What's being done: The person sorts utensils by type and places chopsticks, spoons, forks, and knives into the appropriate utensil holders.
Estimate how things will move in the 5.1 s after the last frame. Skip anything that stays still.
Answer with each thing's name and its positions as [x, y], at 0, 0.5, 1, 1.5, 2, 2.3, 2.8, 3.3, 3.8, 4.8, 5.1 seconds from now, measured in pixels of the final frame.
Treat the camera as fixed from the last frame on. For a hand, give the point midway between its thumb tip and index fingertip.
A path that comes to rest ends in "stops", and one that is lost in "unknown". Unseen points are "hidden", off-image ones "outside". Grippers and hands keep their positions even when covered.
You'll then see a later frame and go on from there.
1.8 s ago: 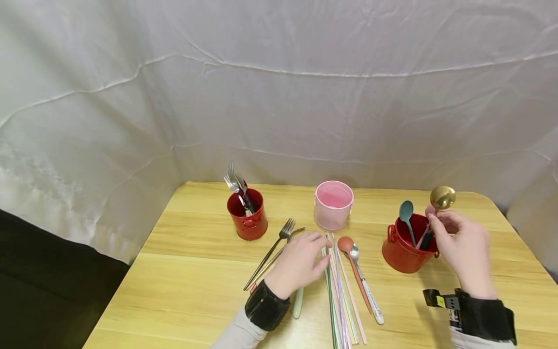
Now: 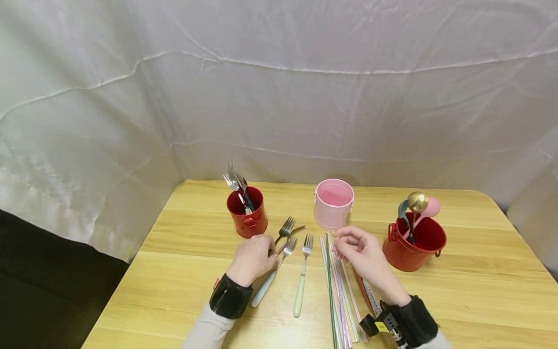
copper fork: [278, 253] [276, 256] [276, 256] [276, 253] [277, 243] [278, 236] [266, 205] [232, 174] [230, 185] [238, 191] [238, 191]
left hand: [276, 253] [272, 263] [273, 263] [271, 259] [278, 249] [278, 241] [268, 213] [239, 181] [237, 190] [237, 198] [243, 208]
right hand: [337, 239] [335, 240] [334, 241] [334, 241] [332, 242] [328, 243] [307, 231] [295, 230] [290, 237] [295, 237] [309, 234]

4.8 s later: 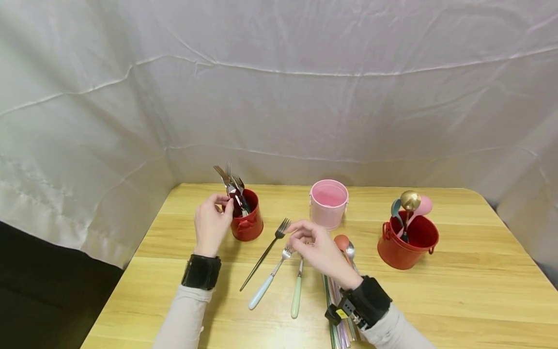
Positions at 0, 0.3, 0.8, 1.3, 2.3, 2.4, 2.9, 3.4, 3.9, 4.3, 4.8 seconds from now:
black fork: [266, 253] [266, 253] [266, 253] [269, 248] [267, 254] [267, 254] [269, 251] [271, 246] [271, 232] [273, 223] [258, 207]
left hand: [232, 200] [239, 210] [266, 240] [269, 247] [266, 259] [266, 260] [266, 255] [271, 249] [274, 235] [275, 228] [261, 216]
right hand: [291, 238] [305, 234] [329, 236] [327, 241] [319, 248] [319, 248] [322, 246] [325, 244] [325, 243] [325, 244] [313, 246]

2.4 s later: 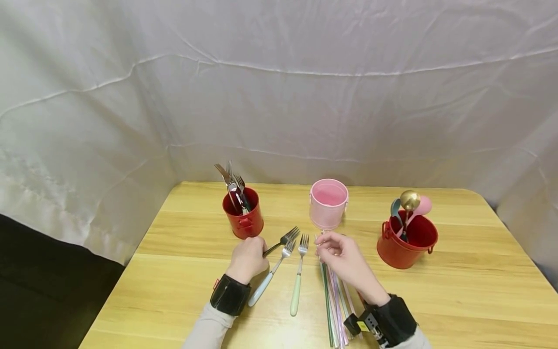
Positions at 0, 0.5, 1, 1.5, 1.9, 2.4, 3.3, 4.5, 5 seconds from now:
black fork: [267, 252] [268, 250] [270, 244] [270, 231] [273, 222] [259, 206] [222, 179] [230, 196] [230, 196]
left hand: [266, 258] [266, 253] [271, 247] [274, 233] [275, 226] [261, 214] [226, 181] [229, 199] [258, 211]
right hand: [319, 247] [321, 245] [325, 243] [325, 242] [324, 242] [313, 245] [291, 241] [309, 238] [344, 237]

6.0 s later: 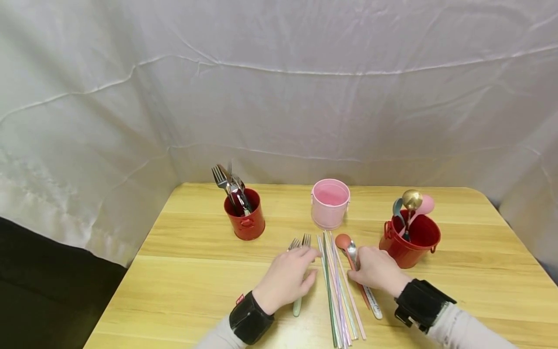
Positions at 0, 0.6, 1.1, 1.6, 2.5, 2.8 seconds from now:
orange spoon: [354, 269] [354, 269] [361, 270] [361, 262] [396, 236] [426, 211]
left hand: [321, 263] [326, 266] [325, 267] [323, 263] [334, 261] [342, 259]
right hand: [356, 273] [357, 272] [359, 268] [361, 259] [391, 232] [419, 212]

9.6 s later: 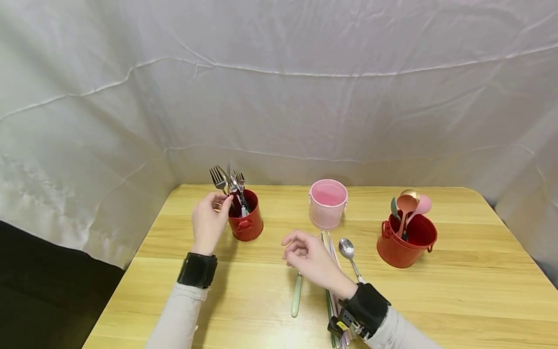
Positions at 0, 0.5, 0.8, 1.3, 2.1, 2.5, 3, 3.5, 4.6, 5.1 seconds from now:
silver spoon with white handle: [358, 276] [358, 276] [358, 276] [358, 276] [357, 275] [360, 276] [363, 277] [365, 278] [386, 237] [442, 212]
left hand: [231, 198] [247, 205] [275, 212] [319, 240] [333, 263] [330, 264] [326, 263] [326, 262] [341, 261] [354, 263]
right hand: [287, 251] [310, 248] [333, 243] [357, 260] [361, 276] [361, 278] [364, 277] [364, 274] [386, 235] [436, 213]

